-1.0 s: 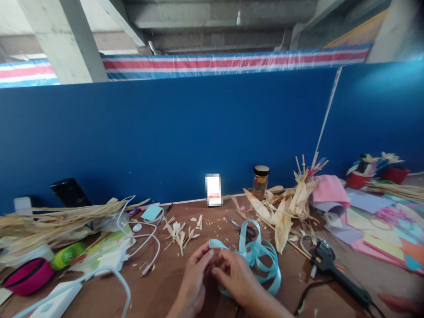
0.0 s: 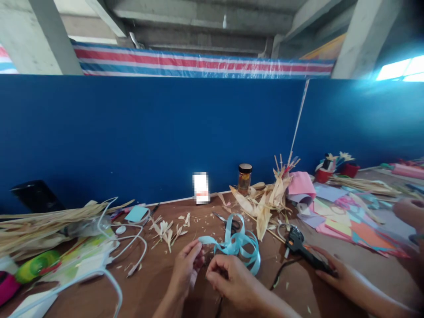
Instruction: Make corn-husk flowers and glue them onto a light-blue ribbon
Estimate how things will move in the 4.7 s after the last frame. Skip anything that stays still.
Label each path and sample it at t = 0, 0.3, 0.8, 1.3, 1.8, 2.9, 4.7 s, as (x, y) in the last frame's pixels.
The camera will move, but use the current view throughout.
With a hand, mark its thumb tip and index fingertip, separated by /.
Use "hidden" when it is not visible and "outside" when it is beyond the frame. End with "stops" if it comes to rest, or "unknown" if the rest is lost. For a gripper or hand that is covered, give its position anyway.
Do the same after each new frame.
light-blue ribbon: (237, 245) (237, 253) (237, 251) (237, 250) (238, 250) (241, 254) (233, 244)
black hot glue gun: (301, 247) (301, 247) (301, 247) (301, 247) (301, 247) (296, 239) (234, 256)
left hand: (203, 244)/(201, 241) (205, 249)/(205, 246) (203, 248)/(204, 244) (204, 248)/(203, 245) (203, 248)/(202, 245) (202, 251)/(201, 245) (207, 249)/(205, 250)
right hand: (210, 275)/(208, 280) (211, 275)/(210, 280) (209, 271)/(209, 279) (209, 271)/(209, 278) (209, 272)/(209, 279) (287, 250)/(285, 241) (239, 264)/(240, 281)

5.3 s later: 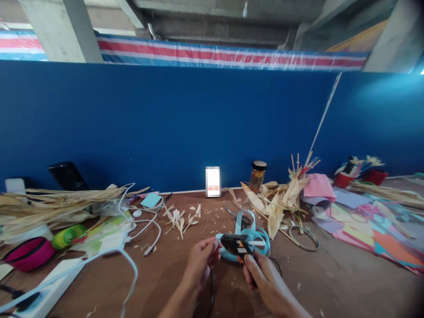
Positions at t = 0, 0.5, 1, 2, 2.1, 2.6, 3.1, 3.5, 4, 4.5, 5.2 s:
black hot glue gun: (238, 247) (238, 247) (240, 246) (242, 246) (245, 247) (271, 248) (278, 249) (279, 252) (308, 246) (313, 254) (318, 257)
corn-husk flower: (179, 222) (179, 222) (179, 222) (179, 223) (179, 223) (192, 219) (199, 218) (200, 220) (204, 225) (195, 229) (191, 237)
left hand: (219, 240)/(218, 240) (220, 240)/(219, 240) (221, 240)/(220, 240) (181, 232)/(180, 237) (181, 234)/(181, 240) (195, 224)/(193, 225) (204, 227)/(202, 226) (203, 231)/(200, 230) (210, 238)/(206, 234) (202, 239)/(201, 239) (197, 249)/(194, 245)
right hand: (245, 253)/(243, 269) (245, 252)/(243, 269) (245, 251)/(243, 267) (246, 252)/(246, 272) (249, 252)/(250, 274) (274, 255)/(274, 276) (282, 258)/(283, 279) (282, 263)/(277, 248) (315, 257)/(313, 244) (319, 263)/(319, 249) (215, 245)/(213, 248)

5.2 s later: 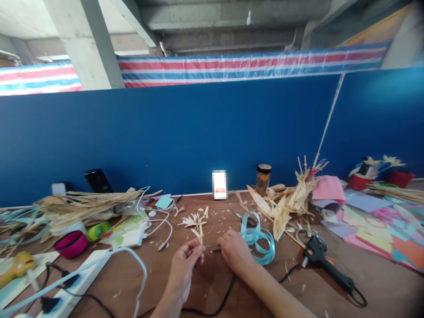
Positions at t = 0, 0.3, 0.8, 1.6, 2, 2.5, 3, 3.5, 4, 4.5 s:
corn-husk flower: (199, 234) (211, 232) (221, 230) (225, 230) (226, 230) (226, 230) (228, 230) (234, 228) stops
left hand: (204, 246)/(202, 243) (215, 242)/(215, 245) (227, 240)/(225, 241) (231, 240)/(221, 229) (233, 243)/(229, 239) (232, 244)/(229, 237) (234, 243)/(232, 238) (239, 241)/(236, 238) stops
right hand: (222, 244)/(220, 247) (228, 235)/(225, 236) (236, 237)/(232, 239) (236, 238)/(233, 240) (236, 238)/(232, 240) (236, 238)/(233, 240) (239, 238)/(235, 240) (240, 238)/(236, 236) stops

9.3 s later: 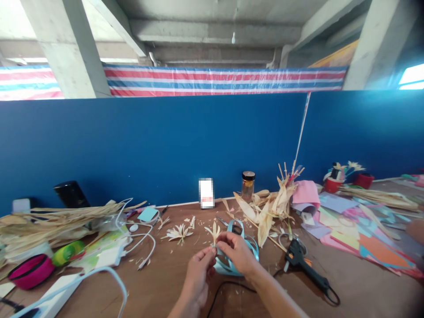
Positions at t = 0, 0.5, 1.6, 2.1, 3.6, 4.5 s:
light-blue ribbon: (239, 246) (239, 247) (229, 257) (236, 248) stops
corn-husk flower: (214, 232) (213, 232) (230, 223) (233, 226) (235, 226) (237, 240)
left hand: (217, 247)/(217, 248) (214, 246)/(214, 248) (209, 245)/(203, 235) (234, 238)/(237, 243) (234, 238)/(236, 239) (236, 249)/(236, 243)
right hand: (217, 242)/(215, 241) (217, 243)/(214, 241) (228, 229)/(227, 235) (241, 238)/(237, 235) (241, 244)/(235, 236) (237, 245)/(235, 249)

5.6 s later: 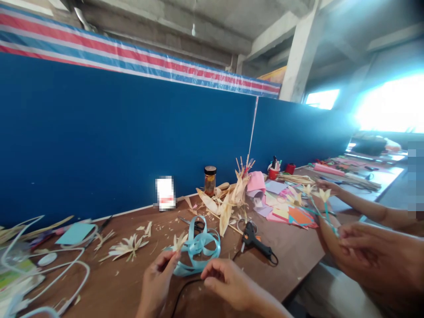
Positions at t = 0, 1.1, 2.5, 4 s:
corn-husk flower: (178, 245) (174, 245) (151, 239) (159, 241)
left hand: (180, 255)/(181, 253) (176, 255)/(178, 253) (157, 248)/(158, 246) (162, 249)/(160, 246)
right hand: (209, 281)/(202, 281) (234, 266)/(230, 267) (174, 251)/(172, 247) (172, 241)/(165, 243)

